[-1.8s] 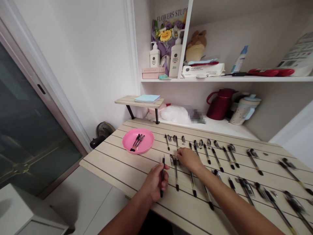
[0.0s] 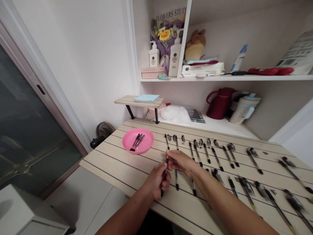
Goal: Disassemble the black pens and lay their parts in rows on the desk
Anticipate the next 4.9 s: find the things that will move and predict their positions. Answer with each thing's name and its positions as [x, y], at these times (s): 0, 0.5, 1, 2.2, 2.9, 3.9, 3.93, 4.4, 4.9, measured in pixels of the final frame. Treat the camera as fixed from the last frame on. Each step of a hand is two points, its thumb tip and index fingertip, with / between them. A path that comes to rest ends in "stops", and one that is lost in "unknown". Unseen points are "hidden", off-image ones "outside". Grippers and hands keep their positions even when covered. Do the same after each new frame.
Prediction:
left hand: [168, 164]/[170, 170] [168, 164]/[170, 170] [167, 164]/[170, 169] [166, 162]/[166, 163] [165, 166]/[166, 167] [153, 154]/[153, 154] [150, 151]/[150, 151] [136, 147]/[136, 146] unknown
right hand: [165, 153]/[167, 159] [165, 153]/[167, 159] [165, 153]/[166, 158] [167, 155]/[168, 155] [178, 148]/[180, 153] [181, 181]/[182, 191] [180, 182]/[181, 191] [178, 185]/[177, 193] [182, 171]/[180, 178]

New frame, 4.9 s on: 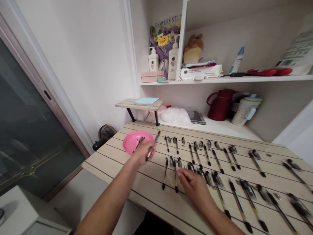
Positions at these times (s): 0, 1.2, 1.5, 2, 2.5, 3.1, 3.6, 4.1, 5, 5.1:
black pen: hidden [178, 156] [175, 158] [165, 152] [154, 151] [151, 149] [153, 149] [153, 150] [155, 153] [155, 153]
clear and black pen cap: hidden [186, 149] [193, 147] [185, 138] [170, 137] [160, 154] [163, 156] stops
right hand: [180, 173]/[179, 180] [185, 150]/[185, 146] [193, 148]/[192, 144] [185, 137]/[185, 136] [170, 136]/[170, 134] [160, 154]/[162, 151] [162, 145]/[162, 148] [156, 138]/[161, 143] [164, 137]/[163, 138] [165, 136]/[164, 138]

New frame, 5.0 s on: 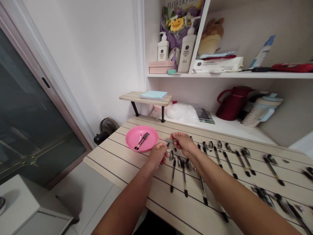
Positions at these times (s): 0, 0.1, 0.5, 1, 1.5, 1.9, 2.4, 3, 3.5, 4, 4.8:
black pen: [163, 153] [164, 153] [161, 159] [160, 161] [160, 162] [161, 166] [164, 169] stops
black pen: [143, 142] [143, 142] [143, 142] [143, 142] [143, 142] [143, 142] [143, 142] [143, 142] [143, 139] [152, 148] [175, 170]
left hand: [167, 147]/[169, 148] [167, 148]/[169, 149] [164, 155]/[165, 155] [161, 159]/[161, 157] [161, 160]/[160, 156] [163, 159]/[163, 155] [165, 160]/[165, 157] [152, 147]/[153, 143] [142, 140]/[141, 141] unknown
right hand: [172, 135]/[172, 136] [174, 135]/[173, 136] [169, 151]/[171, 154] unknown

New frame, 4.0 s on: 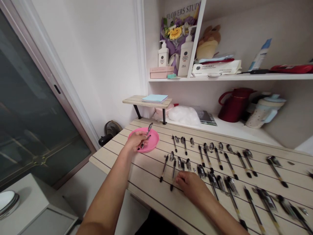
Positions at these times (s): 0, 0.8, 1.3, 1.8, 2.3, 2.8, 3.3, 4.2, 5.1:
black pen: [153, 148] [174, 168] [174, 173] [172, 174] [162, 155] [161, 154] [159, 151] stops
clear and black pen cap: hidden [183, 157] [183, 158] [187, 153] [189, 138] [174, 133] [166, 141] hidden hidden
right hand: [178, 178]/[181, 187] [183, 152]/[182, 157] [185, 151]/[181, 153] [189, 149]/[184, 144] [189, 133]/[187, 134] [171, 130]/[172, 128] [164, 142]/[165, 140] [162, 150]/[162, 150] [158, 137]/[162, 141]

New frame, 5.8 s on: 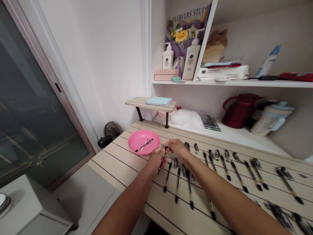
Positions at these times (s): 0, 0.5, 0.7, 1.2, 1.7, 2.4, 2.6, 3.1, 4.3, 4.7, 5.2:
black pen: [162, 161] [162, 159] [162, 161] [163, 161] [163, 161] [160, 160] [160, 160] [159, 160] [159, 159] [156, 169] [156, 169]
black pen: [144, 145] [144, 145] [144, 145] [144, 145] [144, 145] [144, 145] [144, 145] [144, 145] [144, 145] [146, 144] [149, 140]
clear and black pen cap: [150, 140] [150, 140] [150, 140] [150, 140] [150, 140] [150, 140] [150, 140] [150, 140] [150, 140] [150, 141] [154, 134]
left hand: [166, 150]/[168, 152] [166, 150]/[168, 152] [166, 151]/[168, 153] [167, 151]/[169, 154] [167, 151]/[169, 154] [163, 156]/[164, 160] [160, 161]/[161, 164] [160, 161]/[159, 160] [159, 158]/[157, 160] [143, 147]/[143, 145] [147, 148]/[148, 147]
right hand: [165, 144]/[165, 147] [165, 143]/[166, 147] [165, 144]/[168, 148] [166, 145]/[166, 148] [167, 146]/[167, 147] [170, 148]/[170, 148] [169, 155]/[169, 155] [167, 157]/[167, 158] [177, 169]/[181, 178] [177, 193]/[177, 203] [180, 182]/[181, 190]

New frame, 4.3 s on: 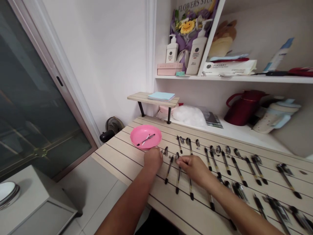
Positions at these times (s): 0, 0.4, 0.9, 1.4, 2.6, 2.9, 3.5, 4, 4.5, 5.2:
black pen: [160, 153] [157, 162] [157, 162] [157, 162] [157, 162] [157, 162] hidden hidden hidden hidden
black pen: [146, 140] [147, 138] [151, 135] [189, 176] [187, 182] [187, 182] [177, 158] [172, 142] [172, 142] [172, 146]
clear and black pen cap: [152, 136] [152, 136] [156, 129] [196, 169] [198, 164] [204, 159] [197, 145] hidden hidden hidden
left hand: [160, 152]/[159, 154] [144, 142]/[144, 140] [149, 142]/[150, 141] [189, 183]/[189, 179] [193, 173]/[196, 181] [193, 174]/[196, 179] [182, 150]/[184, 152] [173, 140]/[175, 142] stops
right hand: [179, 163]/[182, 171] [178, 185]/[178, 194] [181, 175]/[182, 182] [192, 162]/[192, 165] [198, 162]/[195, 157] [205, 160]/[203, 154] [195, 144]/[197, 138] [171, 133]/[173, 131] [171, 130]/[171, 134] [172, 132]/[174, 135]

